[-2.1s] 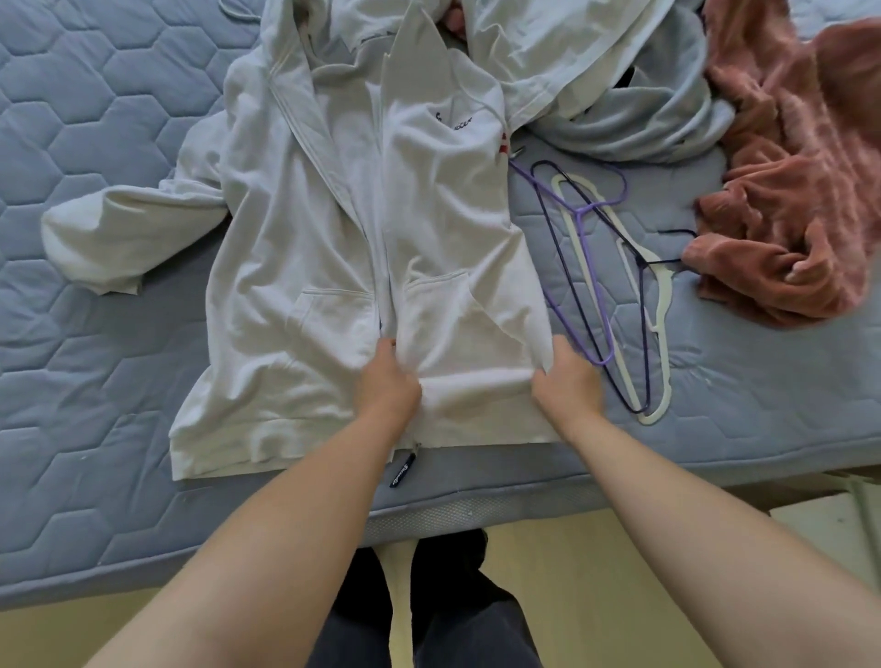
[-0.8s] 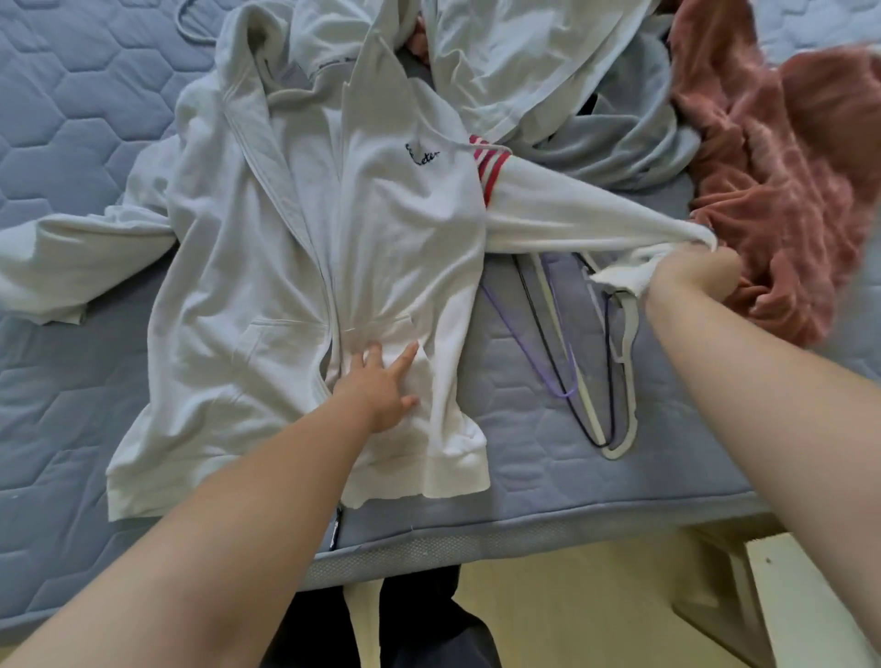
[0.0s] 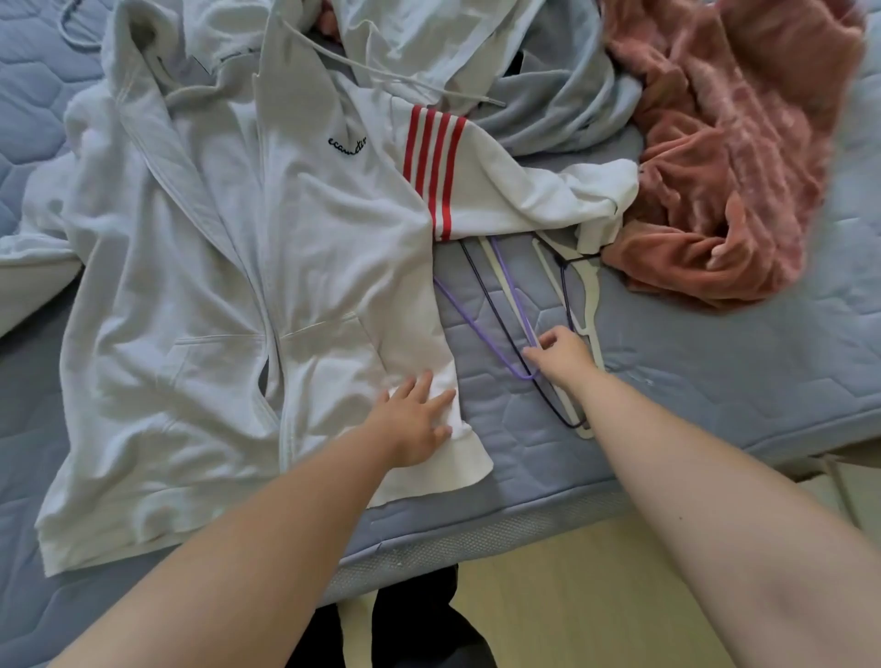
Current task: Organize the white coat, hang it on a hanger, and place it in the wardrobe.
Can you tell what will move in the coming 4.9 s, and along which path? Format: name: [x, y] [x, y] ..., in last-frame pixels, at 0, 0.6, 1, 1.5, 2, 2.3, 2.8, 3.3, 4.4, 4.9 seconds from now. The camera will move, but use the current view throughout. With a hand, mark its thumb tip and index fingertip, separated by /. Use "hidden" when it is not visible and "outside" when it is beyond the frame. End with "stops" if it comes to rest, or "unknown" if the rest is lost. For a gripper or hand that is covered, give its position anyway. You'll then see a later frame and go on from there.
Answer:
white zip hoodie with red stripes: [262, 282] [269, 277] [264, 283] [264, 283] [264, 283] [264, 283] [255, 289] [109, 273] hidden hidden
purple hanger: [496, 296] [559, 277] [623, 361] [620, 314] [212, 50] [182, 154] [205, 177] outside hidden hidden
left hand: [447, 420]/[450, 382] [453, 419]/[448, 378] [501, 333]/[486, 328] [479, 227]/[508, 238] [224, 218]/[245, 212] [192, 267]/[200, 257] [186, 169]/[174, 155] [9, 47]/outside unknown
right hand: [524, 348]/[536, 348] [602, 337]/[589, 328] [645, 454]/[638, 456] [643, 405]/[647, 398] [420, 159]/[417, 187] [306, 181]/[325, 215] [285, 184]/[288, 215] [284, 78]/[256, 112] unknown

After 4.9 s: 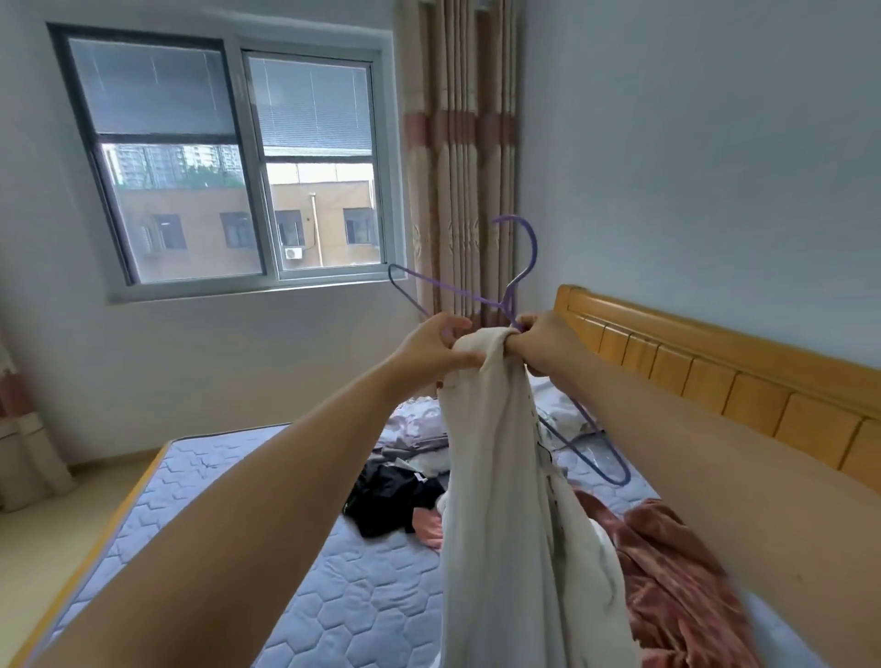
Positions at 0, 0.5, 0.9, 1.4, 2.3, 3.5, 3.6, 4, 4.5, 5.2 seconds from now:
white zip hoodie with red stripes: [509, 510] [505, 486] [474, 478] [517, 489] [655, 579] [786, 581] [812, 599] [820, 604] [807, 610] outside
purple hanger: [512, 324] [539, 307] [570, 308] [715, 352] [824, 536] outside outside outside outside [823, 445]
left hand: [485, 357]/[472, 327] [469, 316]/[467, 325] [488, 280]/[486, 292] [539, 269]/[533, 282] [781, 348]/[792, 364] outside outside outside [812, 350]/[813, 349] [732, 437]/[735, 429]
right hand: [504, 341]/[515, 344] [529, 336]/[542, 328] [581, 266]/[568, 284] [762, 288]/[740, 331] [863, 445]/[837, 482] outside outside outside outside outside

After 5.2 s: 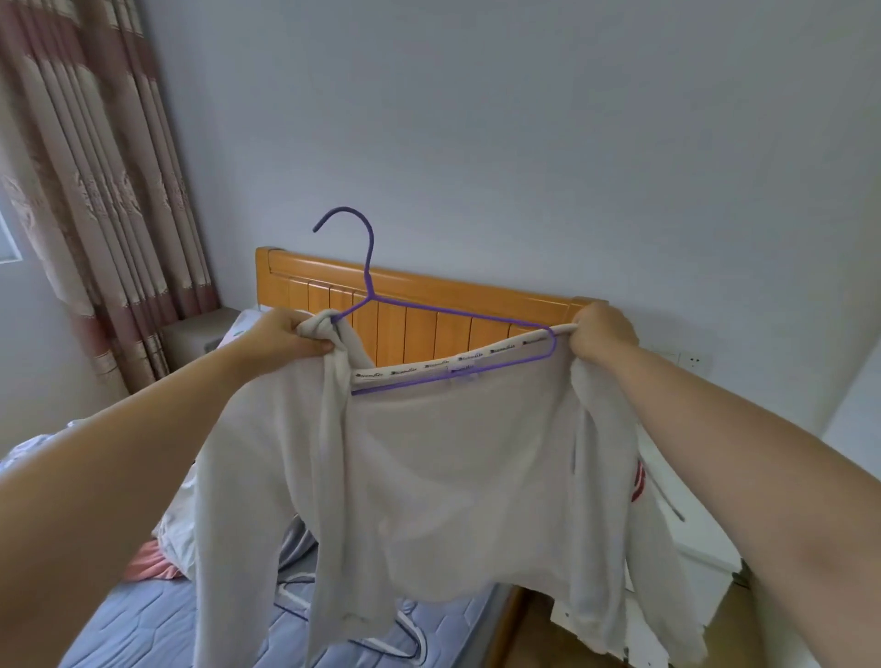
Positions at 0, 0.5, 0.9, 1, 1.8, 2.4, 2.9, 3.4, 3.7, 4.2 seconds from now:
white zip hoodie with red stripes: [434, 482] [415, 506] [412, 530] [419, 531] [432, 521] [463, 489] [448, 477] [474, 503] [470, 499] [446, 474]
purple hanger: [385, 337] [409, 370] [425, 392] [422, 391] [466, 390] [448, 326] [482, 335] [481, 350] [468, 328] [446, 316]
left hand: [334, 350]/[334, 343] [356, 361]/[345, 360] [370, 353]/[364, 359] [368, 355]/[361, 352] [415, 384]/[407, 390] [408, 338]/[403, 347] [426, 329]/[421, 321] [427, 348]/[425, 352] [413, 328]/[410, 329] [397, 324]/[400, 324]
right hand: [586, 334]/[577, 330] [607, 372]/[604, 369] [556, 402]/[579, 401] [552, 392]/[581, 388] [500, 354]/[513, 352] [576, 296]/[577, 323] [548, 223]/[548, 230] [514, 276]/[535, 285] [544, 277]/[556, 311] [572, 327]/[582, 321]

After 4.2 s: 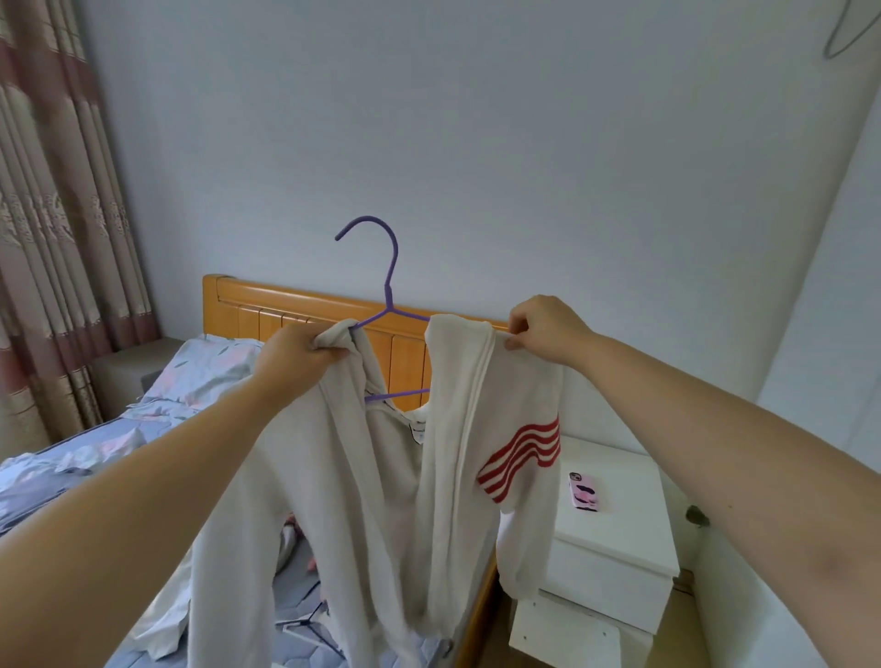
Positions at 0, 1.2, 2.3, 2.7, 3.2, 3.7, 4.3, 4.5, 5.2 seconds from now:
white zip hoodie with red stripes: [392, 489] [414, 477] [431, 477] [435, 470] [429, 470] [433, 481] [430, 486] [440, 484] [439, 484]
purple hanger: [391, 337] [391, 325] [426, 330] [451, 309] [476, 314] [469, 334] [465, 329] [462, 333] [457, 339]
left hand: [344, 346]/[347, 345] [356, 346]/[352, 351] [391, 339]/[380, 353] [427, 306]/[421, 319] [304, 319]/[306, 305] [362, 311]/[360, 328] [365, 342]/[362, 355] [311, 361]/[341, 349] [422, 353]/[414, 344]
right hand: [507, 345]/[515, 340] [525, 342]/[550, 332] [454, 335]/[483, 338] [453, 346]/[464, 354] [480, 336]/[484, 332] [474, 355]/[487, 364] [470, 361]/[501, 371] [470, 356]/[501, 360] [477, 344]/[481, 344]

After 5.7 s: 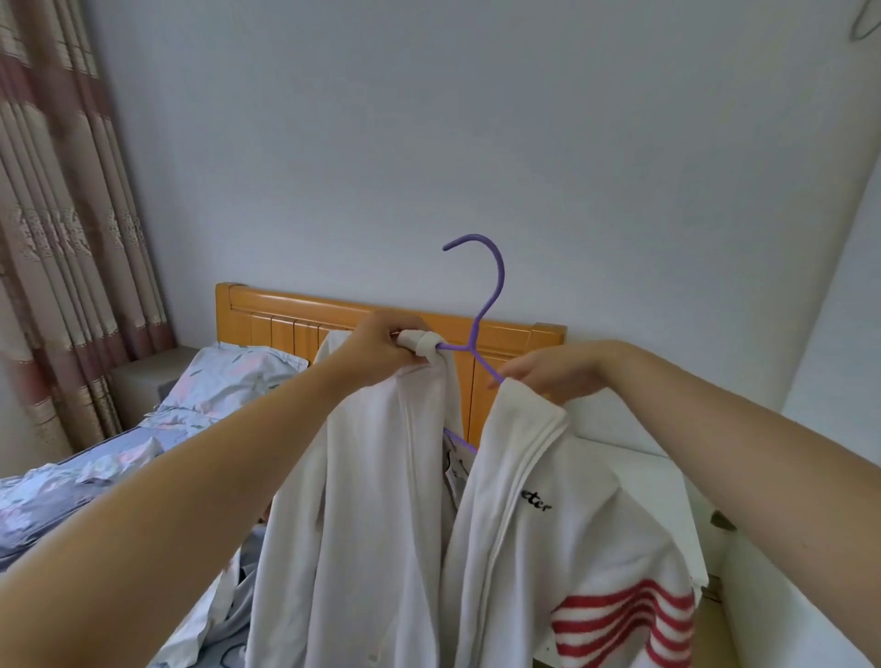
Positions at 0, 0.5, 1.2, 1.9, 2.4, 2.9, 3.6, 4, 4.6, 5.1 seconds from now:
white zip hoodie with red stripes: [454, 523] [499, 540] [465, 521] [486, 483] [504, 489] [580, 510] [862, 557] outside outside outside
purple hanger: [468, 369] [489, 382] [477, 348] [462, 321] [518, 289] [622, 335] outside outside outside outside
left hand: [428, 359]/[438, 347] [452, 374]/[459, 320] [428, 342]/[406, 358] [426, 336]/[416, 349] [461, 313]/[440, 314] [558, 340]/[543, 353] [842, 394]/[817, 400] outside outside outside
right hand: [500, 404]/[488, 397] [479, 335]/[481, 345] [554, 364]/[568, 366] [524, 287]/[523, 295] [578, 278]/[602, 286] [696, 340]/[714, 348] outside outside unknown

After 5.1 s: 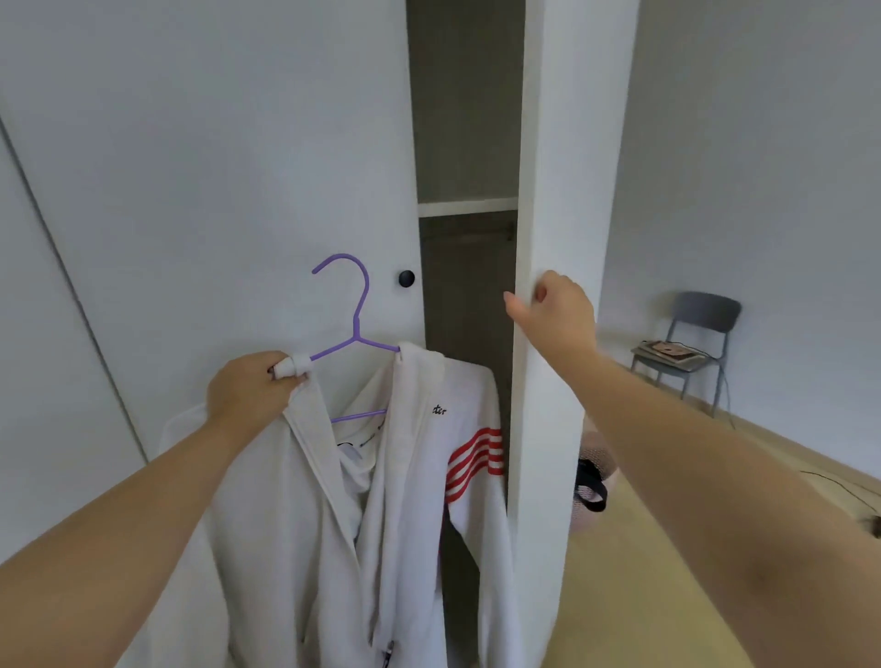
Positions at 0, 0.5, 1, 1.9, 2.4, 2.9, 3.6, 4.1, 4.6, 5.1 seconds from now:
white zip hoodie with red stripes: [351, 516] [509, 486] [585, 449] [552, 399] [539, 375] [519, 354] [517, 354] [511, 355] stops
purple hanger: [357, 361] [515, 332] [591, 309] [549, 278] [522, 297] [506, 268] [503, 278] [500, 277] [497, 280] [495, 284]
white wardrobe door with black knob: [567, 317] [684, 301] [729, 278] [628, 254] stops
left hand: [304, 374]/[288, 390] [464, 345]/[452, 362] [541, 317]/[524, 328] [505, 282]/[502, 280] [494, 306]/[486, 303] [467, 255]/[469, 228] [445, 243]/[446, 229] [443, 255]/[447, 230] [465, 297]/[454, 282] [466, 287]/[455, 283]
right hand: [510, 292]/[535, 305] [761, 305]/[776, 335] outside [601, 279]/[625, 293] [557, 293]/[580, 308] [531, 270]/[551, 284] [526, 277]/[536, 287] [522, 286]/[532, 297] [526, 292]/[529, 299] [523, 294]/[529, 302]

